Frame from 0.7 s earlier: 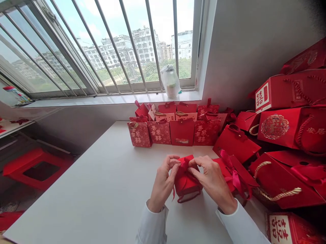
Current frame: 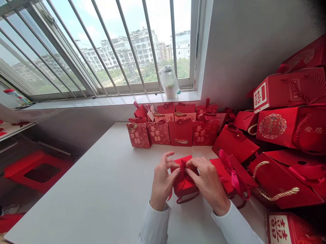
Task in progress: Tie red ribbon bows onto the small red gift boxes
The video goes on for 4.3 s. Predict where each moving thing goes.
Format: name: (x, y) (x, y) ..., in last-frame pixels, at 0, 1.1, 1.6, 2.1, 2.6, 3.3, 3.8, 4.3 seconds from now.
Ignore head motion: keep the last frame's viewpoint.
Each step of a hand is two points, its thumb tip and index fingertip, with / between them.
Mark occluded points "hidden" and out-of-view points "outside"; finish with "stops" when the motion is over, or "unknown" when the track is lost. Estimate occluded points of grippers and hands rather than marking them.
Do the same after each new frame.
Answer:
red satin ribbon: (183, 167) (184, 166) (183, 169) (183, 171) (183, 171) (184, 173) stops
left hand: (179, 168)/(178, 160) (181, 168)/(177, 153) (175, 165)/(170, 150) (168, 159)/(165, 155) (177, 171)/(176, 178) (181, 182)/(179, 183) (178, 175)/(168, 192) (179, 176)/(170, 191)
right hand: (189, 167)/(186, 171) (191, 166)/(183, 161) (192, 166)/(190, 171) (198, 170)/(192, 173) (197, 169)/(192, 171) (198, 169)/(193, 171) (199, 169)/(195, 170) (192, 163)/(195, 173)

